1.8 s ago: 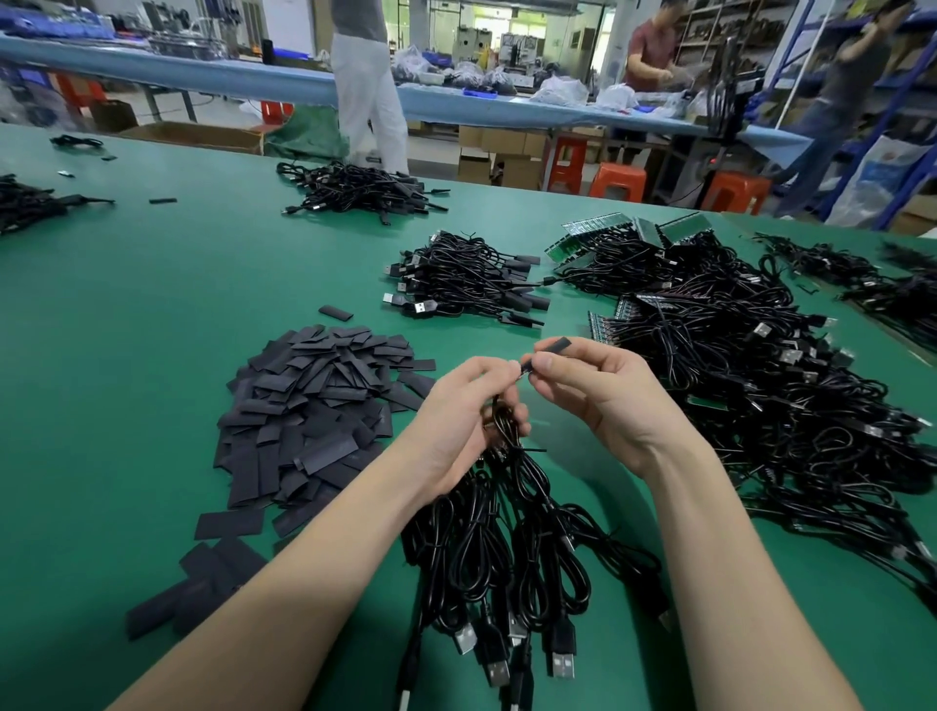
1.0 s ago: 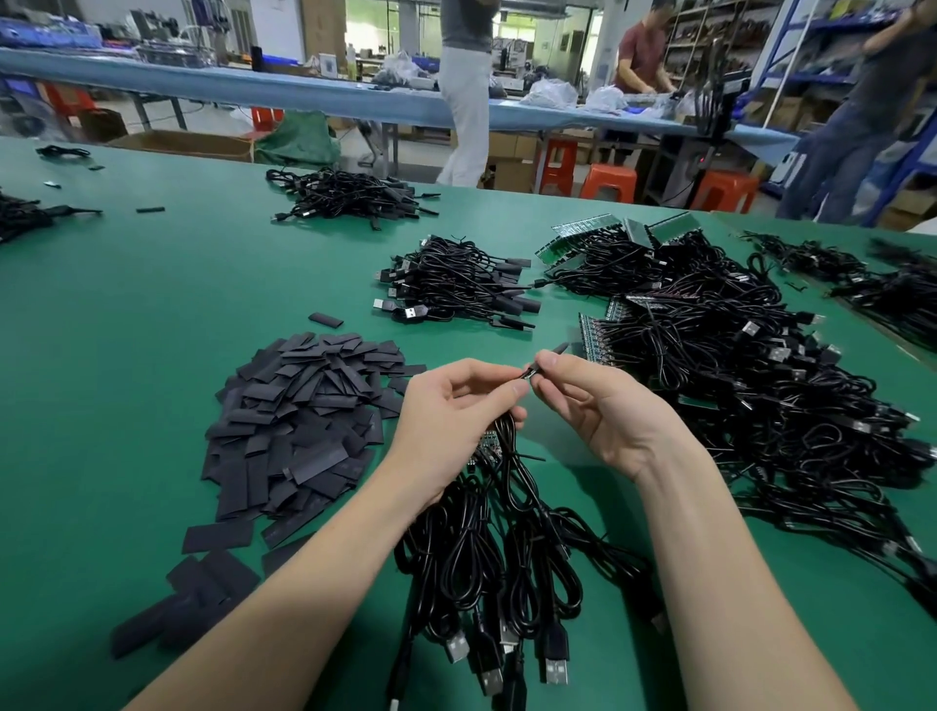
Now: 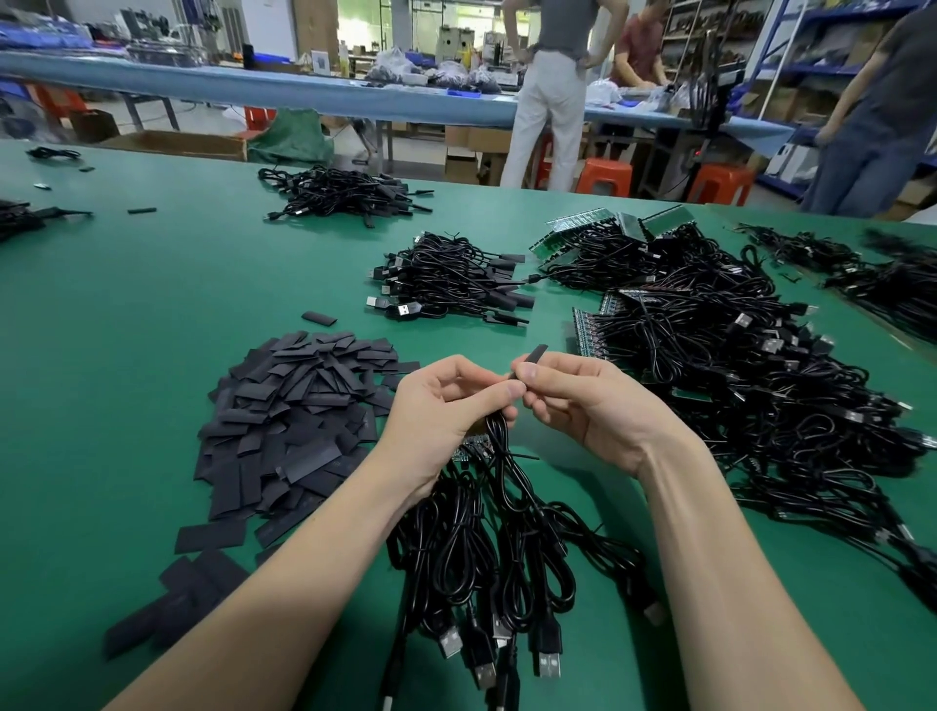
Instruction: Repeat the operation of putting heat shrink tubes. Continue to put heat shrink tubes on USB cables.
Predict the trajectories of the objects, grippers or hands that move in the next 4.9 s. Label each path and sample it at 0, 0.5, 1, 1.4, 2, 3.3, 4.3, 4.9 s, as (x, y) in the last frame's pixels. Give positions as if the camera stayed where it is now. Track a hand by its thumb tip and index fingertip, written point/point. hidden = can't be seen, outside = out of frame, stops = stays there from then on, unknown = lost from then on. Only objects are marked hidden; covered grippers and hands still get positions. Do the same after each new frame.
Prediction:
coiled black USB cable: (501, 462) (505, 464) (506, 462) (506, 463) (505, 464) (458, 263) hidden hidden
black heat shrink tube: (530, 359) (512, 345) (506, 346) (509, 350) (508, 351) hidden hidden hidden
coiled black USB cable: (596, 547) (596, 547) (596, 547) (596, 547) (596, 547) (596, 547) (596, 547) (537, 528)
circuit board strip with attached USB cables: (473, 550) (473, 550) (473, 550) (473, 550) (473, 550) (473, 550) (468, 548) (451, 544)
left hand: (522, 394)/(505, 391) (507, 380)/(497, 379) (506, 379)/(495, 378) (508, 381)/(500, 381) (508, 381)/(497, 382) (449, 272)/(453, 254) (473, 349)/(485, 387) (468, 328)/(436, 404)
right hand: (519, 372)/(514, 371) (506, 345)/(507, 319) (502, 343)/(508, 307) (508, 338)/(509, 318) (508, 339)/(506, 321) (511, 347)/(507, 353) (479, 426)/(489, 423) (466, 405)/(466, 406)

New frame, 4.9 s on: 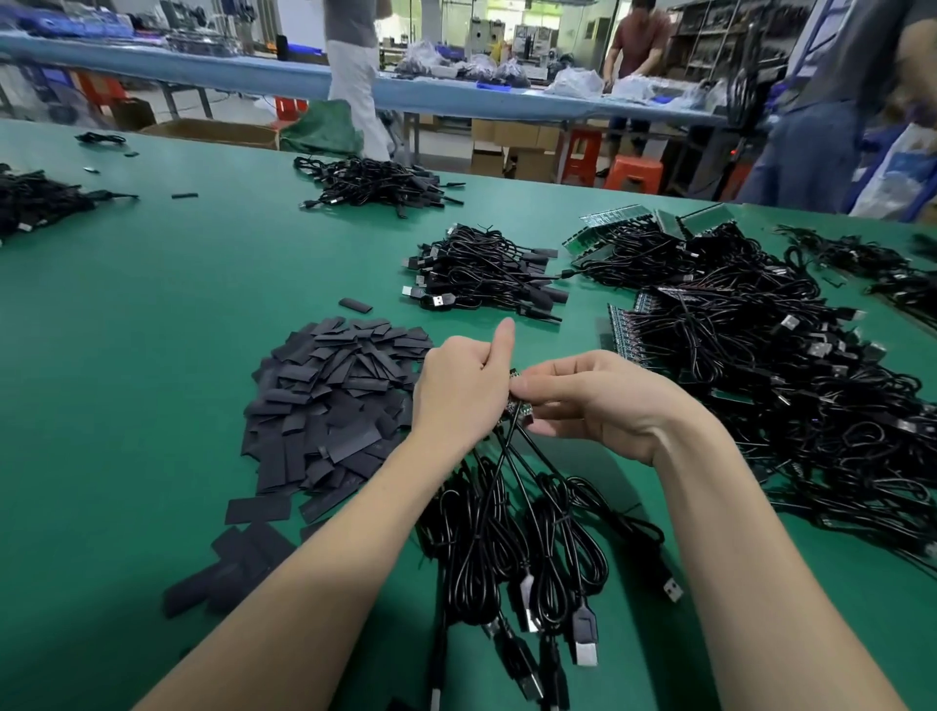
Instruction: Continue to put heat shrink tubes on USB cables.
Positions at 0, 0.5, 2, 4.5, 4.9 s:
coiled black USB cable: (603, 513) (599, 516) (546, 487) hidden (524, 492)
circuit board strip with attached USB cables: (501, 528) (494, 531) (486, 501) (479, 519) (479, 519)
left hand: (509, 319)/(476, 393) (507, 309)/(478, 374) (502, 429)/(524, 434) unknown
right hand: (508, 395)/(507, 396) (512, 384)/(508, 386) (562, 344)/(574, 342) unknown

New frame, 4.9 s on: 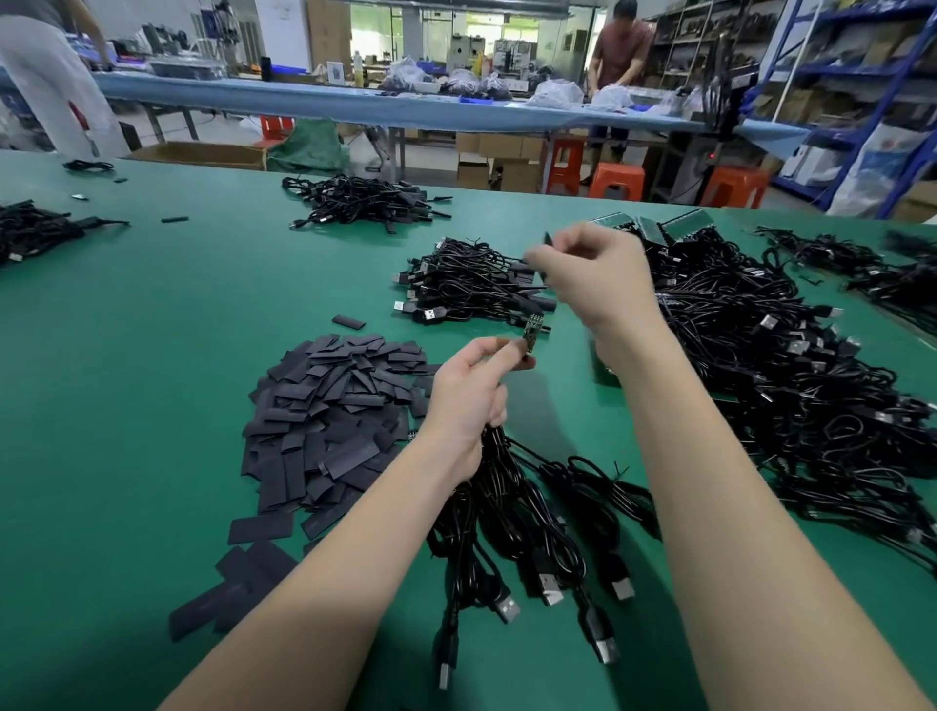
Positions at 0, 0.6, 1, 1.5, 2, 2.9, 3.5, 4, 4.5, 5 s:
coiled black USB cable: (520, 498) (526, 503) (528, 510) (529, 517) (529, 522) stops
black heat shrink tube: (548, 243) (555, 309) (569, 310) (569, 315) (572, 329) (574, 340) (562, 350) (571, 349) stops
left hand: (517, 346)/(517, 350) (513, 347)/(519, 359) (515, 349)/(518, 368) (522, 357)/(521, 373) (528, 367)/(526, 376) (541, 370)/(533, 378) (535, 372)/(539, 379) (542, 380)/(538, 368) (547, 385)/(547, 376) (555, 392)/(550, 378)
right hand: (530, 257)/(549, 262) (555, 312)/(555, 304) (570, 311)/(568, 298) (564, 322)/(571, 309) (571, 335)/(575, 318) (567, 350)/(561, 330) (556, 362)/(546, 349) (565, 350)/(558, 350) (558, 353)/(549, 357) (561, 358)/(547, 361)

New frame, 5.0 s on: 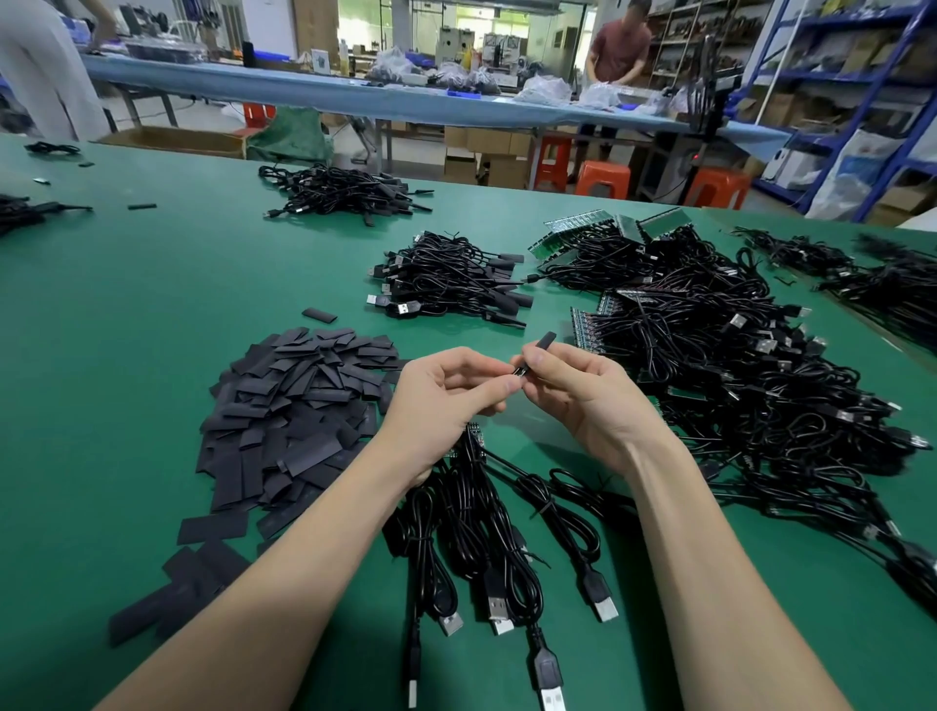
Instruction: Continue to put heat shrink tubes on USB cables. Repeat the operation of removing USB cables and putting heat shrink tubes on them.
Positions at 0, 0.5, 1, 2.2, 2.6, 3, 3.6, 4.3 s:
coiled black USB cable: (493, 525) (493, 522) (493, 522) (493, 520) (502, 429) (479, 403) (458, 248) hidden
black heat shrink tube: (537, 349) (529, 351) (519, 357) (513, 352) (573, 321) (576, 355) hidden hidden
left hand: (522, 389)/(516, 374) (515, 381)/(509, 367) (516, 384)/(507, 374) (509, 378)/(498, 362) (529, 403)/(519, 378) (505, 374)/(488, 365) (465, 243)/(465, 226) (469, 362)/(470, 381)
right hand: (529, 354)/(515, 357) (536, 335)/(530, 316) (526, 346)/(516, 327) (518, 341)/(517, 328) (580, 308)/(582, 299) (557, 325)/(551, 341) (522, 330)/(516, 349) (487, 390)/(490, 402)

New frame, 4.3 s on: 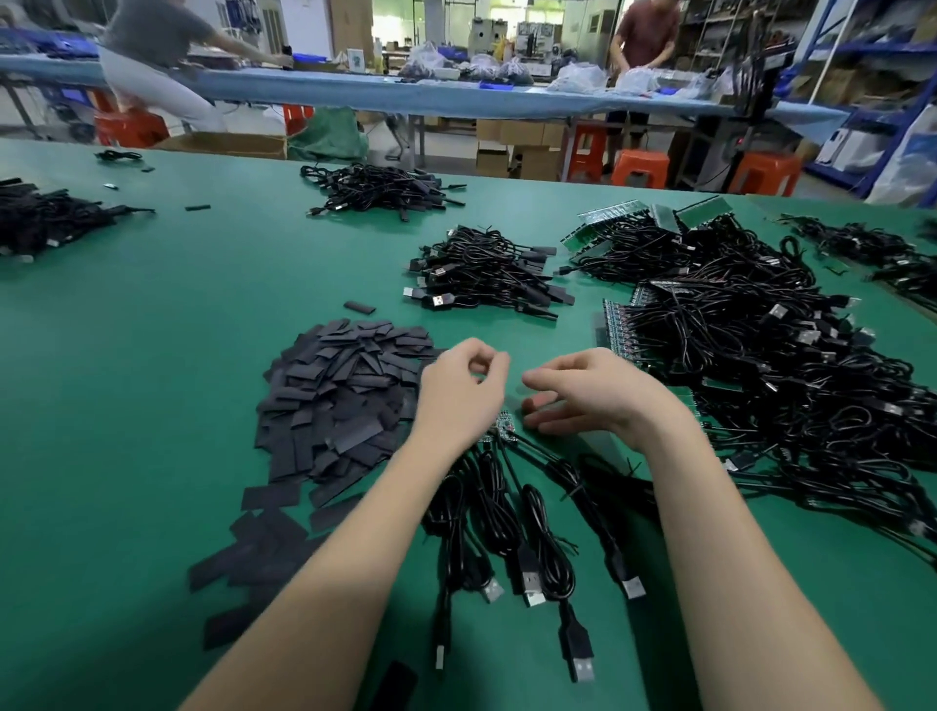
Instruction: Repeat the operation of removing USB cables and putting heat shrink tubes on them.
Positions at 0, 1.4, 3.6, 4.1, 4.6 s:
coiled black USB cable: (586, 501) (580, 525) hidden hidden (599, 483)
circuit board strip with attached USB cables: (492, 513) (494, 525) (506, 536) stops
left hand: (502, 351)/(504, 369) (519, 336)/(474, 393) unknown
right hand: (520, 379)/(523, 390) (512, 395)/(511, 389) (424, 336)/(416, 336) (428, 352)/(407, 360) (505, 291)/(504, 291)

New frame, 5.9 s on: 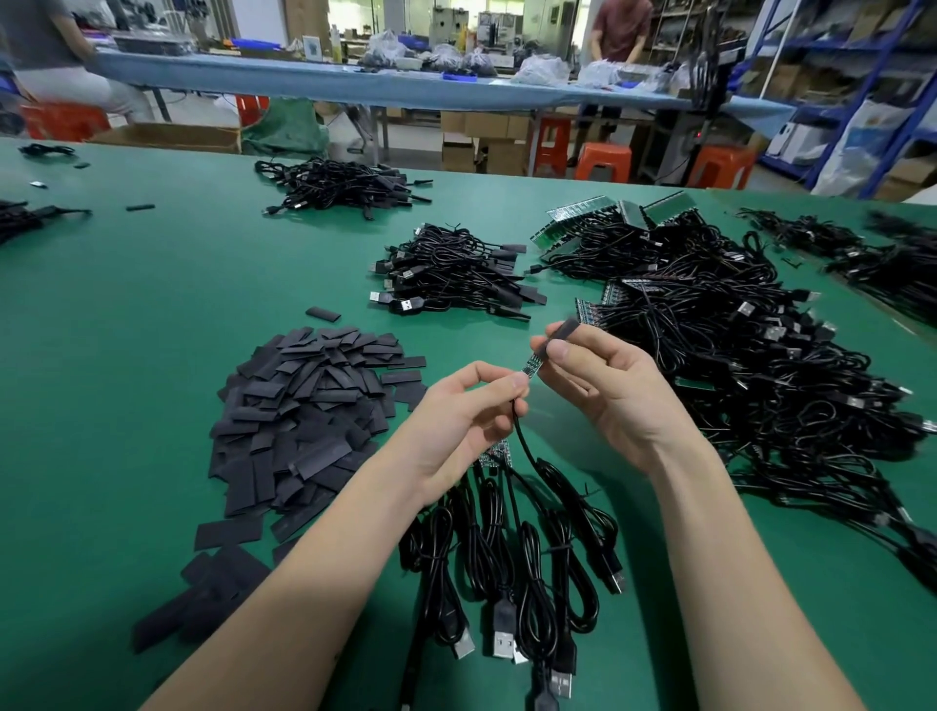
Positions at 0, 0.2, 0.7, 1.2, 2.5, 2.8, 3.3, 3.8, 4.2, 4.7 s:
black heat shrink tube: (558, 339) (563, 353) (553, 374) (575, 359) (565, 374) (547, 354) (541, 349) stops
left hand: (527, 383)/(513, 384) (533, 393)/(522, 392) (538, 394)/(515, 392) (536, 397)/(535, 376) (553, 406)/(538, 396) (540, 391)/(527, 381) (535, 387)/(524, 380) (534, 385)/(516, 376) (531, 383)/(515, 365) (531, 381)/(515, 364)
right hand: (555, 348)/(548, 331) (563, 360)/(549, 348) (549, 396)/(537, 373) (571, 364)/(569, 365) (561, 388)/(550, 378) (550, 353)/(540, 316) (546, 345)/(541, 316) (537, 349)/(534, 316) (532, 346)/(544, 297) (541, 342)/(538, 312)

